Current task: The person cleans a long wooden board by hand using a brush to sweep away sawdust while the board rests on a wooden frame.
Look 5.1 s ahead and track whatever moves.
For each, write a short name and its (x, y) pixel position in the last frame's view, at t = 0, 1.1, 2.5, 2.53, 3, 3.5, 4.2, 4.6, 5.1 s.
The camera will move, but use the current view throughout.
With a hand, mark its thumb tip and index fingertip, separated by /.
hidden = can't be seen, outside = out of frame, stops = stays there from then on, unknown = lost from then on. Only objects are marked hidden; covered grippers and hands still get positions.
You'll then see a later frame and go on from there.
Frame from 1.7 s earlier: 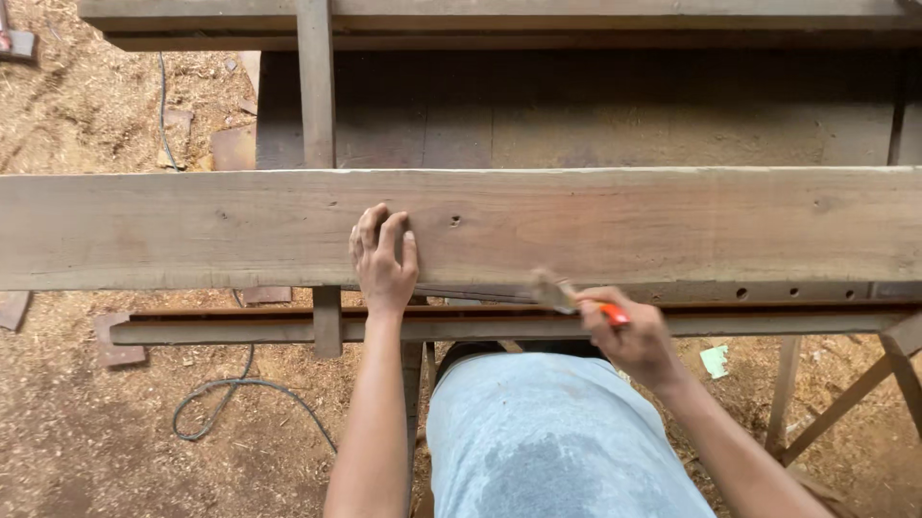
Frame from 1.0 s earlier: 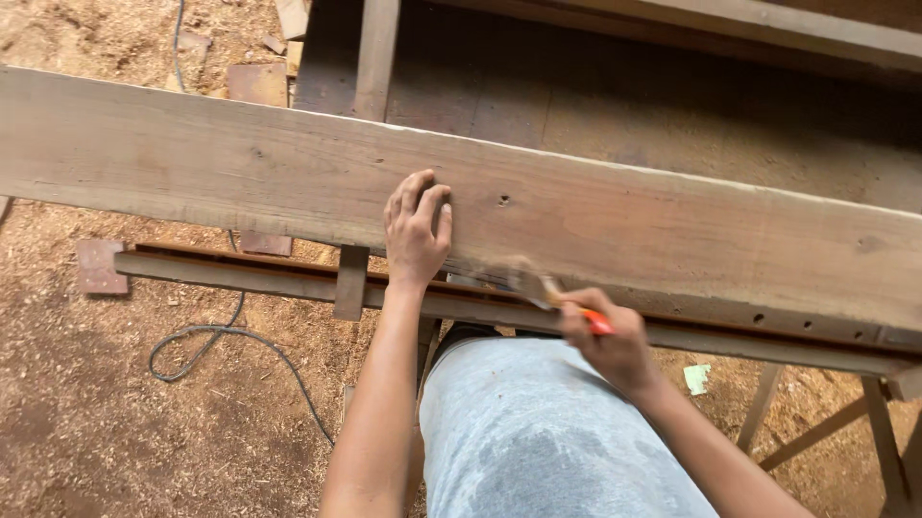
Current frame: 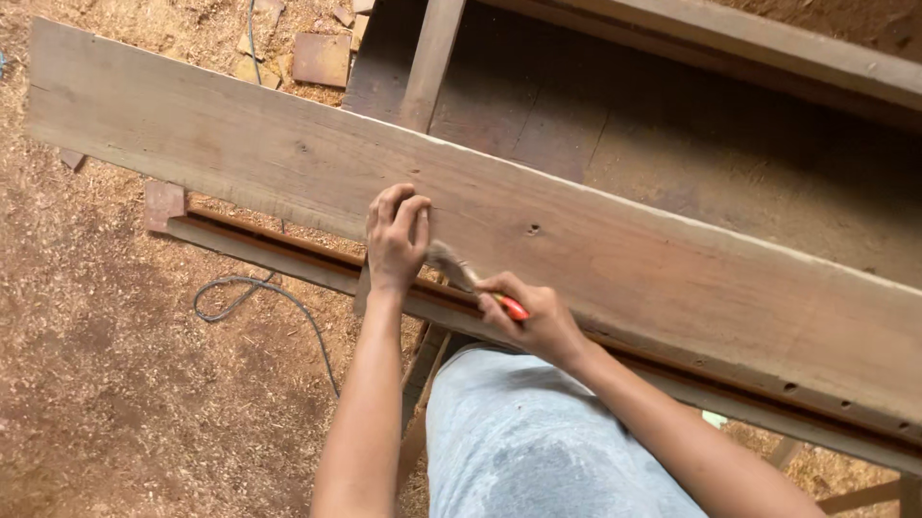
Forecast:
paintbrush with orange-tipped handle: (478, 285) (565, 372) (636, 345) (624, 346) (526, 274) (499, 243) (487, 277) (456, 290) (489, 212)
left hand: (423, 214)/(423, 206) (565, 273)/(573, 261) (538, 277)/(536, 256) (530, 278)/(530, 257) (434, 253)/(430, 235) (412, 232)/(407, 220) (417, 215)/(410, 206) stops
right hand: (499, 306)/(495, 296) (581, 387)/(583, 388) (663, 358)/(663, 349) (655, 354)/(655, 342) (526, 289)/(523, 267) (504, 258)/(506, 249) (492, 287)/(490, 273) (470, 290)/(465, 270) (471, 253)/(465, 240)

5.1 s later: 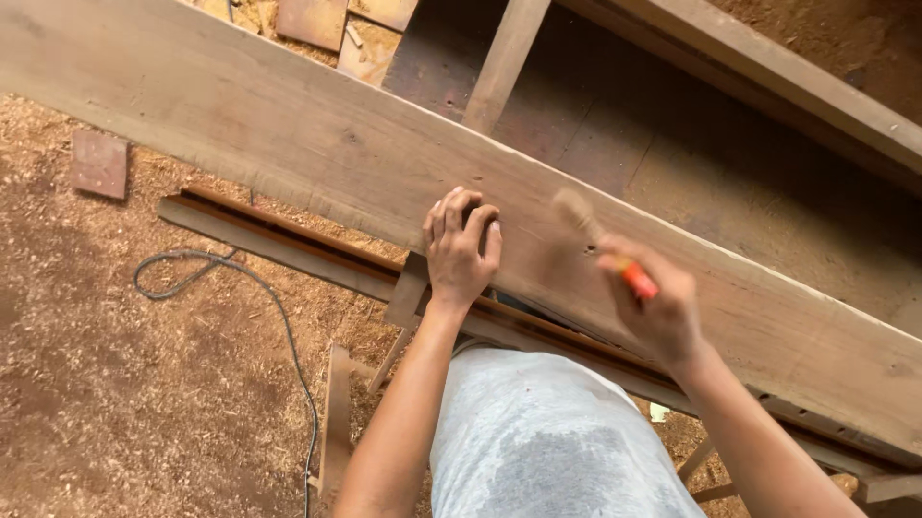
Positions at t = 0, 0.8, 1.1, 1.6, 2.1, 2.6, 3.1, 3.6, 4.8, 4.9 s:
paintbrush with orange-tipped handle: (608, 248) (545, 245) (548, 216) (492, 245) (487, 209) (491, 277) (464, 292) (525, 328) (692, 420) (696, 417)
left hand: (493, 226)/(490, 214) (437, 190)/(436, 179) (435, 183)/(433, 174) (426, 176)/(424, 166) (429, 173)/(424, 162) (411, 174)/(418, 165) (409, 174)/(413, 169) (494, 223)/(494, 211) (630, 310)/(639, 298) (646, 313)/(656, 299)
right hand: (579, 285)/(579, 272) (551, 277)/(539, 255) (547, 259)/(542, 235) (510, 253)/(496, 231) (500, 242)/(484, 222) (489, 289)/(474, 278) (479, 335)/(466, 311) (525, 355)/(526, 345) (672, 418)/(672, 421) (686, 432)/(685, 430)

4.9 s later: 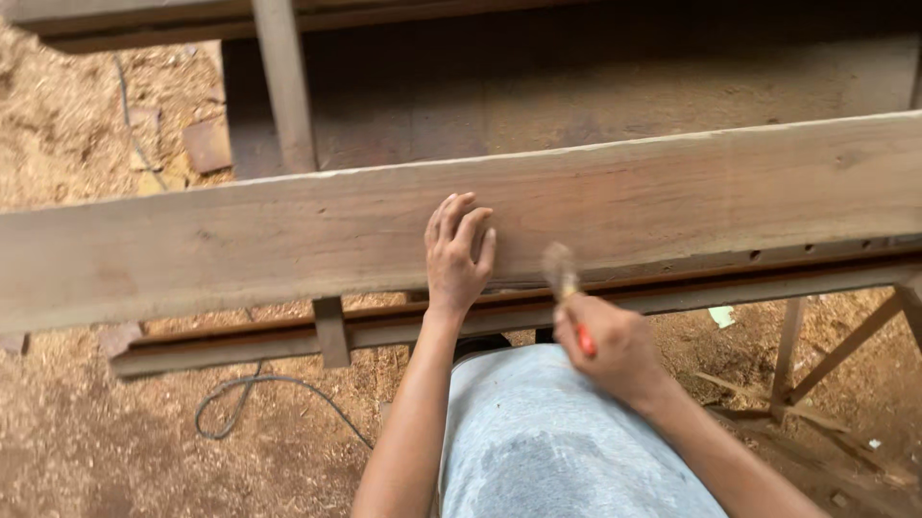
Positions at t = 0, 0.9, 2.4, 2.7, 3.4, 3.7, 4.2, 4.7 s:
paintbrush with orange-tipped handle: (571, 299) (728, 280) (728, 320) (720, 276) (835, 299) (792, 320) (808, 307) (807, 316)
left hand: (488, 231)/(485, 215) (565, 252)/(554, 209) (614, 264)/(622, 230) (610, 264)/(620, 229) (603, 264)/(616, 239) (602, 268)/(614, 243) (650, 277)/(662, 242) (735, 253)/(746, 223)
right hand: (565, 318)/(569, 317) (701, 286)/(693, 268) (741, 332)/(725, 329) (740, 288)/(717, 289) (796, 286)/(773, 293) (794, 319)/(772, 314) (800, 314)/(780, 308) (859, 325)/(830, 331)

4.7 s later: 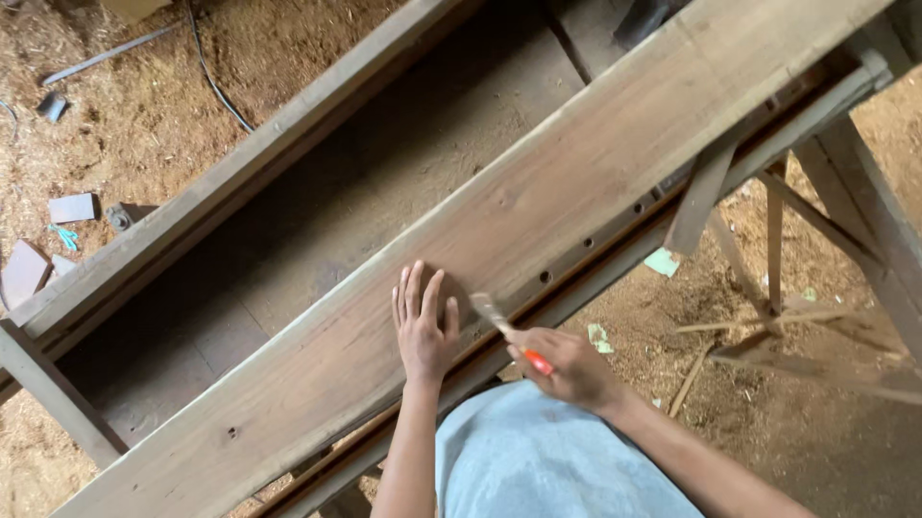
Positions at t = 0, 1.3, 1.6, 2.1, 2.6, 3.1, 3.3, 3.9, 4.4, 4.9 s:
paintbrush with orange-tipped handle: (510, 332) (622, 260) (608, 241) (687, 169) (665, 195) (740, 149) (675, 186) (807, 86) (854, 41) (860, 12)
left hand: (450, 294)/(438, 267) (479, 297)/(460, 265) (519, 256)/(507, 231) (564, 215)/(543, 192) (587, 228)/(544, 186) (575, 219)/(542, 184) (577, 216)/(542, 183) (688, 118)/(675, 90) (720, 107)/(685, 65) (726, 92)/(700, 60)
right hand: (548, 319)/(547, 325) (603, 274)/(600, 267) (618, 252)/(611, 253) (677, 186)/(671, 190) (689, 199)/(675, 198) (707, 170)/(698, 179) (695, 189)/(680, 184) (826, 93)/(810, 98) (860, 52)/(843, 64) (888, 11)/(869, 18)

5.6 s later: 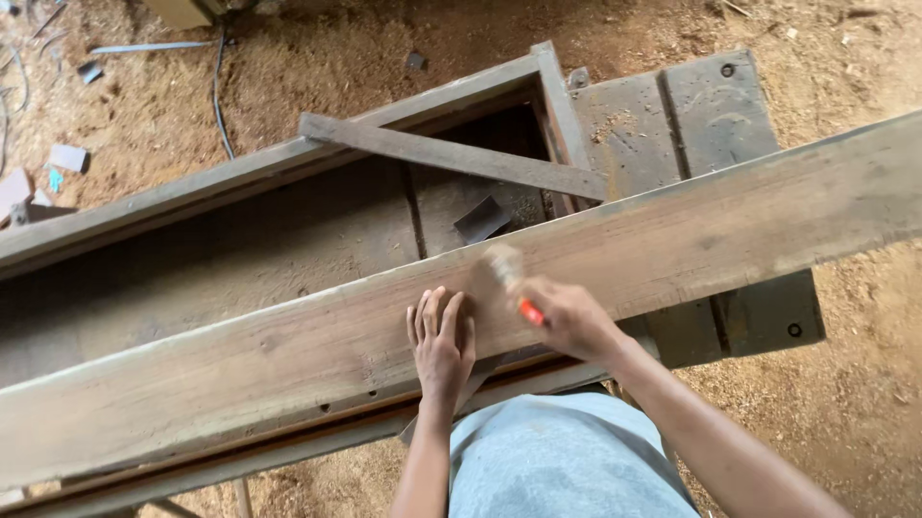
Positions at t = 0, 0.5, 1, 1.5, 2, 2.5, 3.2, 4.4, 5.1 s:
paintbrush with orange-tipped handle: (516, 289) (468, 334) (432, 318) (312, 399) (344, 339) (247, 370) (177, 382) (82, 395) (68, 445)
left hand: (468, 320)/(457, 296) (426, 359)/(415, 350) (337, 391)/(334, 374) (289, 403)/(281, 379) (279, 403)/(273, 381) (170, 389)/(165, 377) (135, 388)/(129, 370) (80, 386)/(72, 369) (64, 411)/(64, 393)
right hand: (527, 308)/(521, 300) (479, 351)/(461, 325) (416, 344)/(416, 330) (320, 390)/(322, 384) (326, 359)/(334, 349) (242, 382)/(250, 369) (157, 391)/(182, 393) (91, 400)/(88, 383) (61, 455)/(84, 443)

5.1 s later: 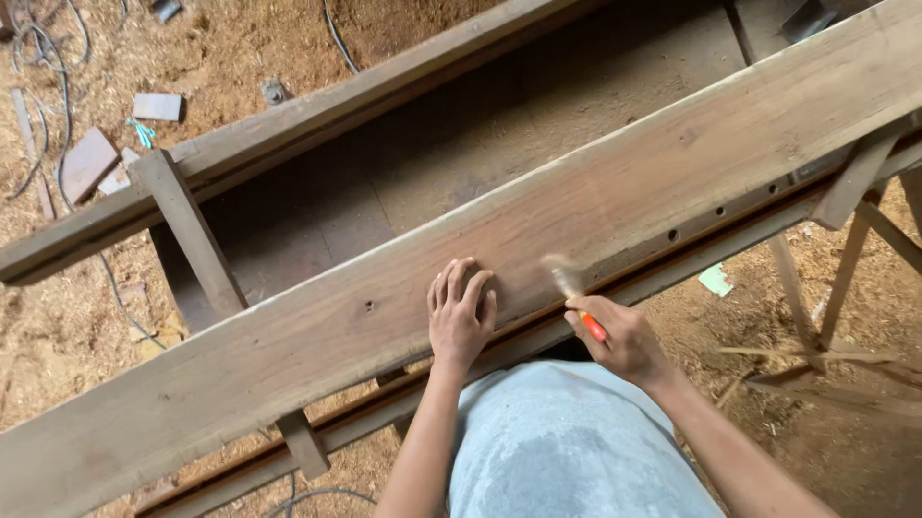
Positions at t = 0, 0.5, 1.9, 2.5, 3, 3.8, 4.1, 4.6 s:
paintbrush with orange-tipped handle: (576, 299) (620, 292) (522, 264) (464, 311) (454, 280) (434, 288) (428, 288) (423, 314)
left hand: (490, 298)/(488, 277) (490, 295)/(488, 275) (427, 315)/(417, 303) (414, 319)/(403, 303) (406, 314)/(395, 302) (407, 315)/(395, 304) (405, 314)/(394, 304) (392, 320)/(384, 313)
right hand: (589, 303)/(589, 295) (605, 312)/(600, 315) (508, 282)/(513, 286) (469, 311)/(475, 314) (457, 302)/(450, 294) (445, 302)/(428, 287) (435, 307)/(424, 293) (425, 317)/(416, 306)

